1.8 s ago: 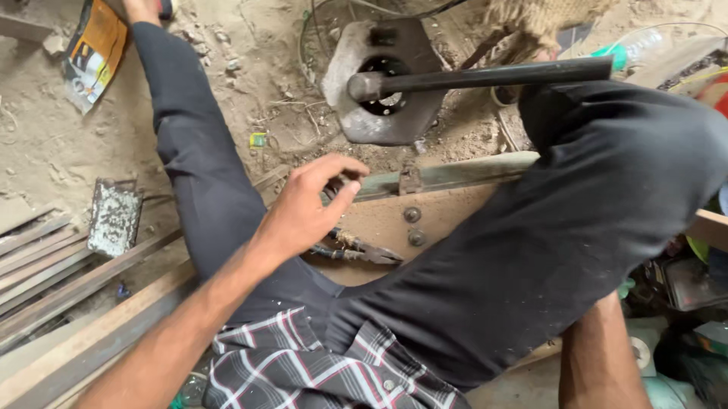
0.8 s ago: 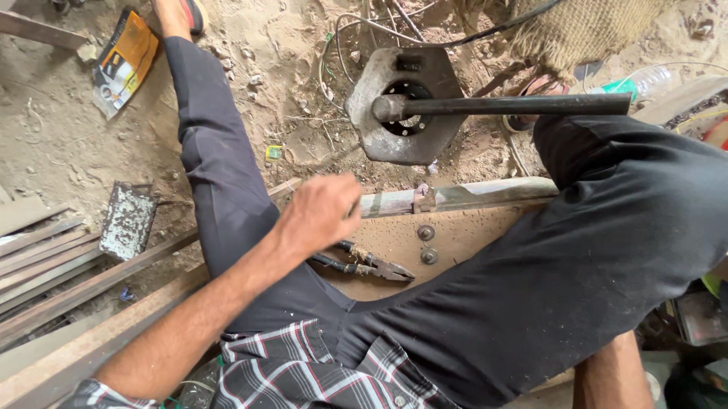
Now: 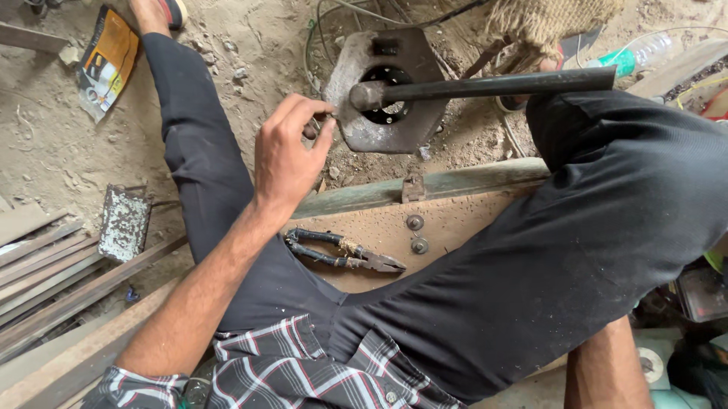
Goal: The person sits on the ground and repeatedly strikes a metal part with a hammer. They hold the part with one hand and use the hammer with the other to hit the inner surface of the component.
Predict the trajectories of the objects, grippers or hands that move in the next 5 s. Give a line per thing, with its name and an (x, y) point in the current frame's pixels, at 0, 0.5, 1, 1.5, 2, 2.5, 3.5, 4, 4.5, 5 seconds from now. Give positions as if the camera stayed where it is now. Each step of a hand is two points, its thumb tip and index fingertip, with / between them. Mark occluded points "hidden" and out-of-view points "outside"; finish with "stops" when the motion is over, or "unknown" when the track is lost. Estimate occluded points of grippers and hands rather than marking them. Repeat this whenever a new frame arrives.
ball-peen hammer with dark metal handle: (469, 87) (469, 87) (469, 87) (469, 87) (469, 87) (458, 86) (445, 86) (448, 72) (450, 79) (443, 110)
left hand: (336, 123)/(331, 109) (378, 227)/(381, 202) (384, 256)/(380, 167) (377, 183)/(378, 188) (362, 107)/(358, 105) (333, 93)/(341, 62) (332, 132)/(339, 113) (332, 130)/(339, 112) (327, 137)/(333, 117) (332, 130)/(335, 113)
right hand: (603, 196)/(563, 197) (601, 196)/(560, 199) (611, 183)/(568, 190) (705, 199)/(642, 192) (608, 119)/(630, 72) (431, 113)/(468, 81) (436, 99)/(463, 88) (439, 85)/(470, 80) (441, 90)/(471, 80) (428, 124)/(458, 106)

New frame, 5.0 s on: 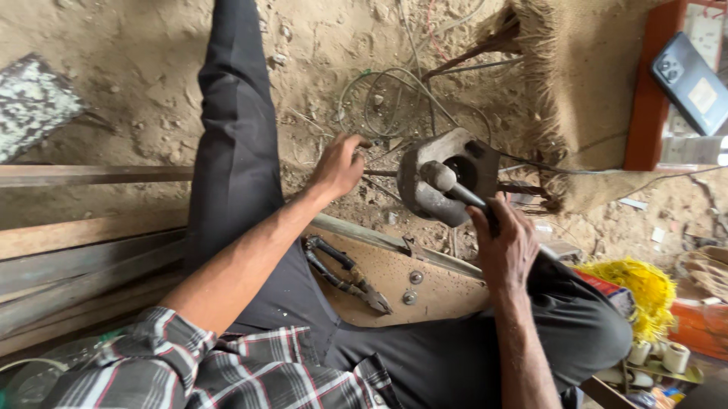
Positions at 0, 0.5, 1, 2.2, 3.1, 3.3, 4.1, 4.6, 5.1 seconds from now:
ball-peen hammer with dark metal handle: (478, 203) (478, 201) (481, 186) (479, 186) (462, 220) (467, 219) (467, 232) (473, 188) (466, 200)
left hand: (358, 159)/(364, 148) (358, 159)/(367, 149) (361, 162)/(368, 153) (369, 161)/(373, 151) (376, 157)/(381, 152) (374, 158)/(379, 152) (378, 157)/(381, 153) (376, 160)/(379, 156) (374, 157)/(380, 150)
right hand: (468, 207)/(487, 207) (471, 203)/(483, 210) (474, 190)/(490, 206) (471, 195)/(484, 210) (458, 226)/(473, 231) (460, 230)/(476, 231) (459, 239)/(473, 243) (469, 196)/(484, 201) (461, 209)/(477, 213)

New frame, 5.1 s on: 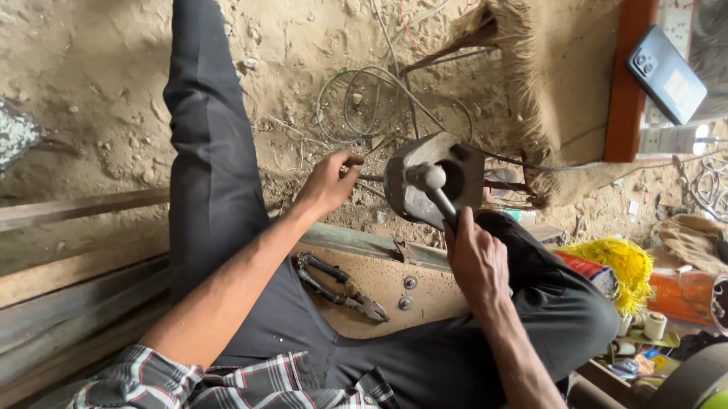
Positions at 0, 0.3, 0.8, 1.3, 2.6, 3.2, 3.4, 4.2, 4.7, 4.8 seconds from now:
ball-peen hammer with dark metal handle: (449, 212) (460, 196) (459, 196) (460, 201) (451, 206) (447, 203) (449, 208) (449, 225) (450, 192) (449, 196)
left hand: (353, 172)/(358, 163) (353, 176)/(358, 168) (351, 177)/(355, 169) (349, 175)/(354, 168) (350, 174)/(355, 166) (347, 169)/(351, 161) (342, 162)/(347, 156) (346, 170)/(350, 163) stops
right hand: (446, 223)/(461, 225) (454, 209)/(468, 214) (457, 206)/(471, 210) (453, 211)/(467, 212) (447, 220)/(462, 225) (444, 214)/(460, 219) (447, 221)/(462, 225) (446, 239)/(461, 231) (444, 208)/(459, 213) (443, 207)/(457, 211)

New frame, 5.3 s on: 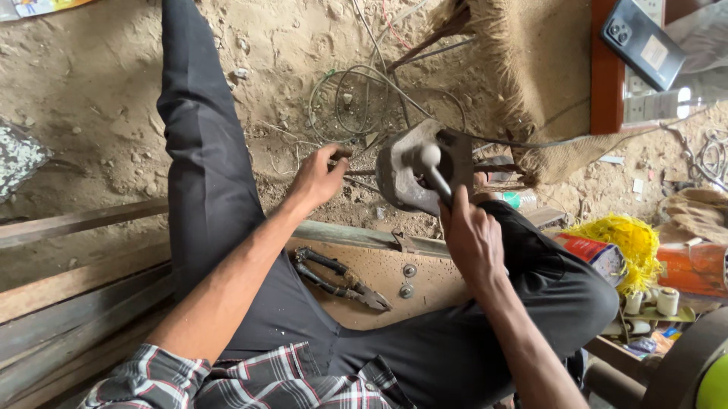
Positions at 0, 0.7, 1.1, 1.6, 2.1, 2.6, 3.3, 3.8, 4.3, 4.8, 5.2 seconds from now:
ball-peen hammer with dark metal handle: (445, 193) (441, 192) (452, 180) (462, 169) (479, 157) (465, 168) (448, 191) (438, 191) (444, 194) (445, 198) (452, 212)
right hand: (441, 203)/(458, 203) (440, 203)/(456, 205) (450, 192)/(461, 197) (455, 180)/(467, 186) (469, 172)/(482, 175) (457, 176)/(472, 177) (445, 199)/(459, 204) (434, 201)/(448, 206) (440, 207)/(454, 212) (441, 209)/(456, 210) (447, 222)/(461, 215)

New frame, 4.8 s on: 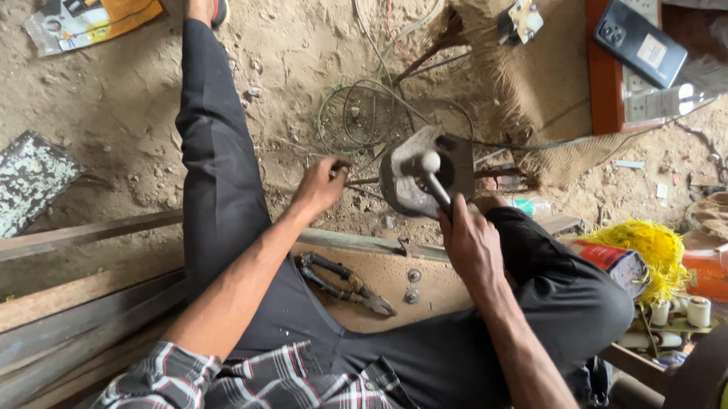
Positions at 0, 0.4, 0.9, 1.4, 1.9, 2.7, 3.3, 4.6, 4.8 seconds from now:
ball-peen hammer with dark metal handle: (445, 202) (452, 216) (446, 204) (449, 225) (446, 192) (449, 190) (439, 204) (453, 217) (438, 223)
right hand: (441, 214)/(456, 215) (447, 226)/(462, 219) (444, 212)/(461, 213) (445, 228)/(461, 227) (443, 201)/(458, 205) (445, 201)/(463, 202) (435, 213)/(451, 215) (447, 227)/(462, 221) (437, 234)/(453, 229)

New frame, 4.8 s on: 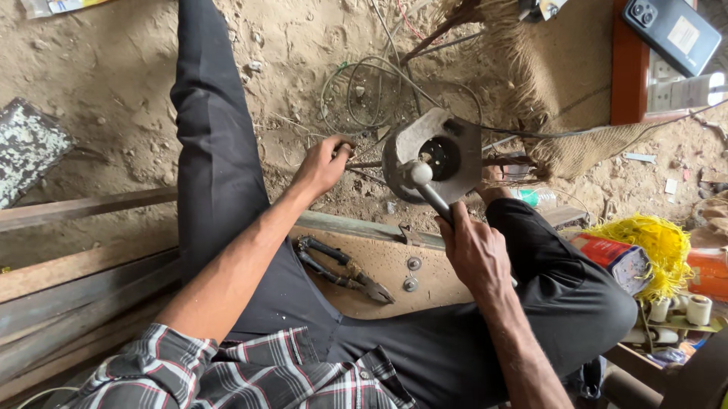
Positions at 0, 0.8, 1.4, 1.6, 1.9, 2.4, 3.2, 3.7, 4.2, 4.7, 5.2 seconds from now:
ball-peen hammer with dark metal handle: (444, 210) (448, 202) (452, 188) (467, 158) (442, 199) (457, 168) (448, 186) (454, 193) (451, 199) (452, 203) (455, 209)
right hand: (442, 221)/(459, 216) (447, 209)/(463, 213) (451, 198)/(468, 202) (459, 171)/(474, 178) (440, 205)/(456, 203) (452, 179)/(467, 185) (445, 193)/(461, 199) (448, 198)/(465, 204) (446, 207)/(461, 215) (447, 213)/(464, 213) (451, 216)/(467, 212)

